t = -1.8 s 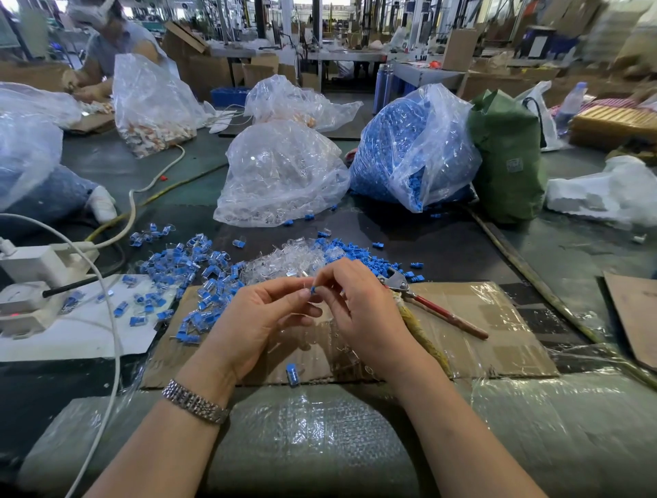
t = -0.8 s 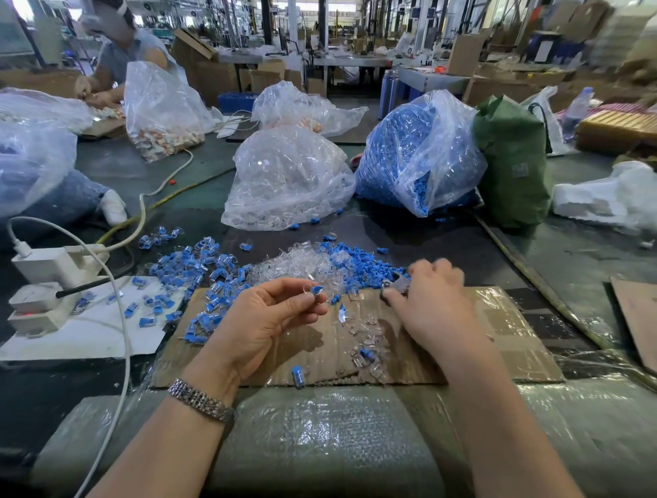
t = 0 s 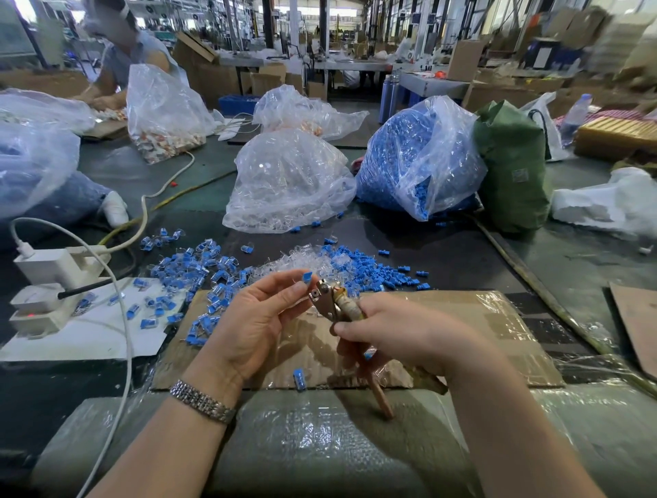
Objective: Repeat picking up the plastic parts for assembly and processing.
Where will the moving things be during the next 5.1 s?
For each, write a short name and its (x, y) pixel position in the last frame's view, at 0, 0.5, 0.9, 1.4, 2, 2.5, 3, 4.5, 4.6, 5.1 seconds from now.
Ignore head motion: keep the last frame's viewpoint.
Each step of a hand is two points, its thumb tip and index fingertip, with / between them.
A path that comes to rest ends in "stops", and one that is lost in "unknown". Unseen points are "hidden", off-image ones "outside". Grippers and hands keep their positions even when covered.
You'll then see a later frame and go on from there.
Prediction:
red-handled pliers: (347, 310) (340, 311) (371, 290) (397, 301) (436, 317) (436, 317) (436, 317) (436, 317) (436, 317) (419, 292)
small blue and clear plastic part: (307, 277) (313, 283) (289, 277) hidden hidden hidden hidden hidden hidden hidden
small blue and clear plastic part: hidden hidden hidden hidden hidden (345, 291) (324, 300) (321, 299) (322, 298) (321, 292)
left hand: (305, 289)/(311, 274) (308, 294)/(318, 282) (290, 287)/(293, 280) (304, 305)/(315, 298) (341, 328)/(341, 316) (336, 327)/(338, 319) (325, 308)/(328, 297) (318, 308)/(325, 297) (318, 308)/(323, 296) (313, 303)/(321, 293)
right hand: (334, 328)/(345, 340) (317, 317)/(332, 346) (348, 297)/(375, 321) (383, 286)/(396, 272) (350, 289)/(352, 295) (343, 294)/(355, 294) (328, 303)/(321, 292) (326, 295)/(326, 284) (348, 278)/(355, 263) (417, 309)/(427, 323)

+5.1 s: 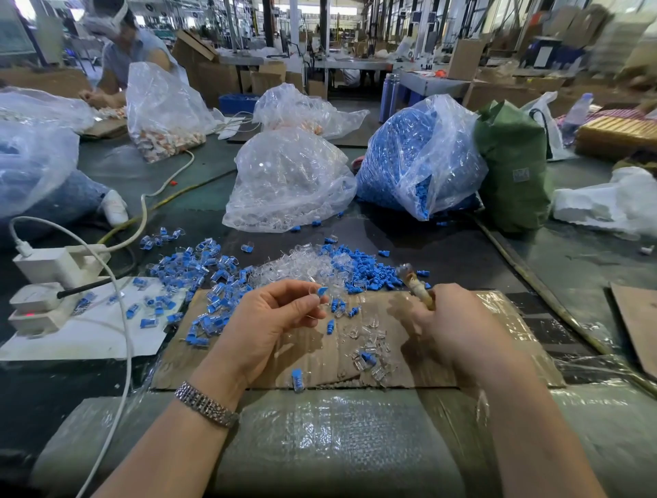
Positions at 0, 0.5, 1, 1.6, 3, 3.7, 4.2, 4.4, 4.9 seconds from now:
red-handled pliers: (421, 292) (342, 306) (334, 311) (406, 297) (428, 311) (428, 311) (428, 311) (428, 311) (405, 301)
small blue and clear plastic part: (321, 292) (308, 277) (308, 287) hidden hidden hidden hidden hidden hidden
left hand: (314, 303)/(322, 293) (305, 291)/(308, 277) (308, 296)/(313, 284) (268, 294)/(274, 277) (315, 303)/(319, 294) (323, 317)/(328, 305) (320, 311)/(328, 302) (320, 313)/(328, 301) (315, 304)/(323, 293)
right hand: (418, 309)/(428, 323) (337, 327)/(343, 340) (310, 314)/(333, 338) (397, 303)/(425, 300) (338, 294)/(338, 290) (328, 300)/(327, 297) (330, 302)/(328, 300) (330, 303)/(327, 301) (399, 318)/(421, 312)

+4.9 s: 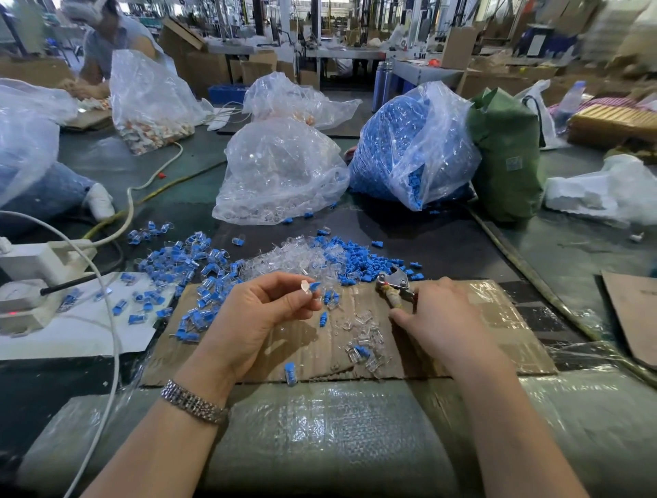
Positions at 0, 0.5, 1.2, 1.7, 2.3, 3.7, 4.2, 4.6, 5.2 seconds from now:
red-handled pliers: (398, 293) (352, 297) (329, 300) (403, 287) (425, 304) (425, 304) (425, 304) (402, 289) (332, 299)
small blue and clear plastic part: (311, 286) (296, 270) (301, 277) hidden hidden hidden hidden hidden hidden
left hand: (306, 297)/(314, 285) (295, 281)/(296, 268) (297, 284)/(301, 273) (250, 287)/(253, 270) (319, 305)/(321, 291) (304, 281)/(310, 269) (301, 290)/(311, 277) (298, 286)/(306, 274) (297, 284)/(304, 270)
right hand: (392, 310)/(415, 303) (350, 318)/(356, 329) (309, 306)/(327, 337) (392, 293)/(419, 296) (339, 299)/(329, 302) (315, 275)/(313, 275) (354, 273)/(366, 261) (403, 302)/(414, 308) (323, 319)/(327, 329)

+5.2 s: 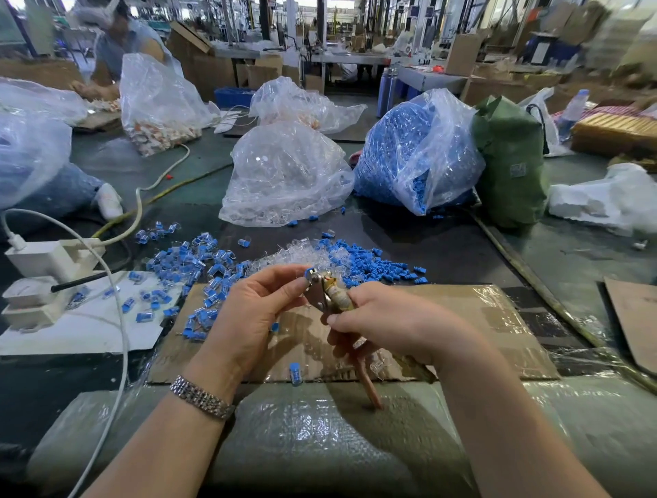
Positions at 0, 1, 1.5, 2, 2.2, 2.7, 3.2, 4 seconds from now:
red-handled pliers: (339, 300) (404, 297) (427, 305) (427, 305) (427, 305) (427, 305) (427, 305) (354, 298)
small blue and clear plastic part: hidden hidden hidden (334, 279) (324, 277) (315, 287) (314, 286) (302, 273)
left hand: (303, 285)/(310, 271) (275, 291)/(284, 278) (317, 308)/(321, 297) (311, 297)/(305, 294) (314, 300)/(310, 282) (312, 300)/(316, 285) (311, 298)/(315, 284) (299, 287)/(303, 270)
right hand: (329, 320)/(333, 330) (392, 303)/(421, 301) (325, 296)/(338, 297) (332, 274)/(334, 276) (331, 274)/(330, 275) (320, 287)/(318, 285) (359, 264)/(363, 257) (355, 322)/(359, 334)

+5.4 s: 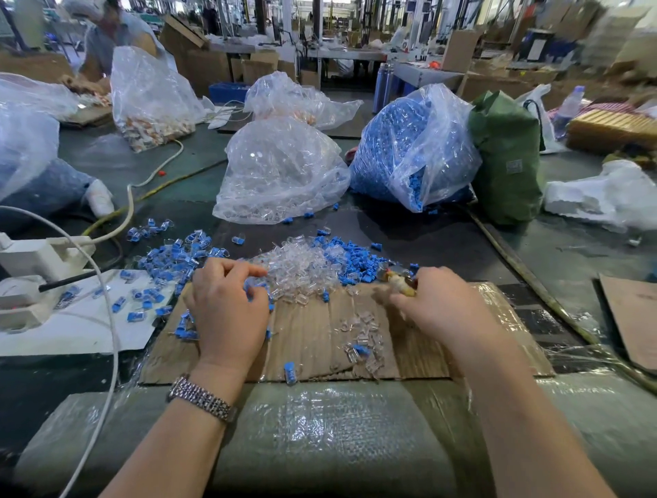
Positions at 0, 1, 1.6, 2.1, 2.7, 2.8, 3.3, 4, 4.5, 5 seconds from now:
red-handled pliers: (401, 286) (427, 305) (427, 305) (427, 305) (427, 305) (427, 305) (427, 305) (409, 280) (342, 297) (333, 297)
small blue and clear plastic part: hidden hidden hidden (315, 274) (311, 280) (309, 280) (307, 284) (306, 277) (300, 269) (303, 272)
left hand: (253, 287)/(262, 273) (315, 305)/(309, 303) (303, 303)/(312, 287) (298, 287)/(298, 265) (304, 288)/(312, 274) (302, 290)/(312, 277) (301, 294)/(309, 280) (300, 290)/(308, 277) (299, 280)/(302, 265) (304, 277)/(305, 267)
right hand: (387, 293)/(416, 297) (327, 288)/(330, 289) (341, 277)/(337, 278) (320, 274)/(319, 272) (313, 278)/(312, 278) (313, 279)/(311, 278) (311, 278)/(314, 272) (405, 295)/(418, 310) (335, 319)/(338, 331) (312, 308)/(331, 332)

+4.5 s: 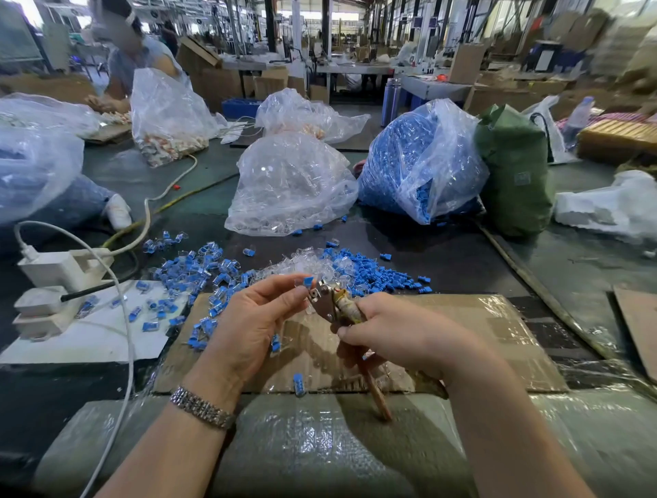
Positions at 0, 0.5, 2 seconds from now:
red-handled pliers: (347, 310) (338, 310) (423, 319)
small blue and clear plastic part: (307, 281) (310, 284) (314, 294)
left hand: (306, 292)/(309, 278) (310, 289)/(312, 280) (310, 301)/(319, 288)
right hand: (341, 331)/(344, 343) (318, 320)/(337, 344) (316, 295)/(319, 292)

